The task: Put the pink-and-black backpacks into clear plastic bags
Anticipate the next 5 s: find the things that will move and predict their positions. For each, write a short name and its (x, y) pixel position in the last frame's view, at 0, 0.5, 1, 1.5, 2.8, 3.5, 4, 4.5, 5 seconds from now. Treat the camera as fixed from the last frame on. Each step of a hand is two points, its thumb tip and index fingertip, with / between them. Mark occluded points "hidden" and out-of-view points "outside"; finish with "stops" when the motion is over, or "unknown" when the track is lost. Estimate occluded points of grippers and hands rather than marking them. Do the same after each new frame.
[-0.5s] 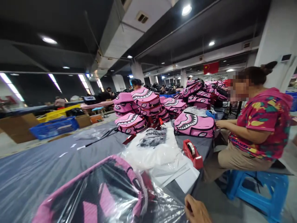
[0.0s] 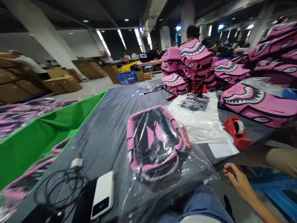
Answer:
pink-and-black shark backpack: (154, 140) (156, 136) (154, 137) (155, 136) (152, 134) stops
clear plastic bag: (160, 140) (162, 152) (159, 150) (158, 144) (155, 142) (154, 143) (155, 142) stops
strip of clear tape: hidden hidden hidden hidden hidden (244, 136) (204, 145) (161, 155) hidden
right hand: (224, 169)/(221, 168) (204, 153)/(208, 158) (208, 156)/(210, 156) (201, 143)/(200, 144) (250, 131)/(251, 135) (246, 134)/(248, 138) (203, 150)/(208, 156) (166, 158)/(168, 153) (177, 170)/(164, 161)

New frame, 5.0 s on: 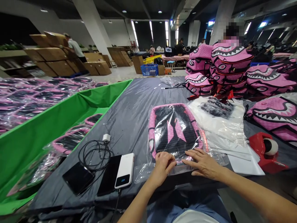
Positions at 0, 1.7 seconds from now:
left hand: (174, 162)/(174, 163) (160, 161)/(159, 164)

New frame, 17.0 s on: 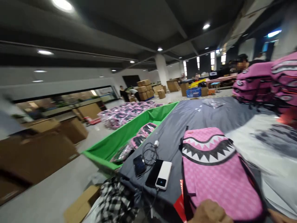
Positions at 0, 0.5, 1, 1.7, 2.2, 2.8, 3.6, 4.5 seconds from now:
pink-and-black shark backpack: (216, 173) (211, 171) (211, 169) (211, 166) (211, 165) (208, 167) (213, 166) (209, 167)
left hand: (233, 221)/outside outside/(231, 217) unknown

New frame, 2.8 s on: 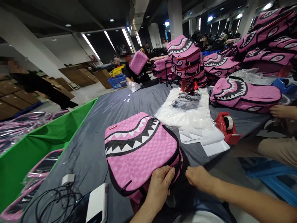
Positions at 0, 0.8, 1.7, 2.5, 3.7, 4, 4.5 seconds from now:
white tissue paper sheet: hidden hidden (211, 144) (181, 203) (179, 203) (174, 194) (169, 188)
left hand: (177, 164)/(171, 178) (170, 186)/(172, 187) (201, 205)/(200, 190) outside/(182, 205) (153, 217)/(163, 216) (150, 191)/(154, 193) (169, 196)/(172, 191)
right hand: (189, 172)/(188, 174) (160, 196)/(165, 205) (210, 144)/(212, 147) (183, 195)/(183, 191) (189, 176)/(190, 185) (180, 175)/(174, 174) (179, 176)/(171, 178)

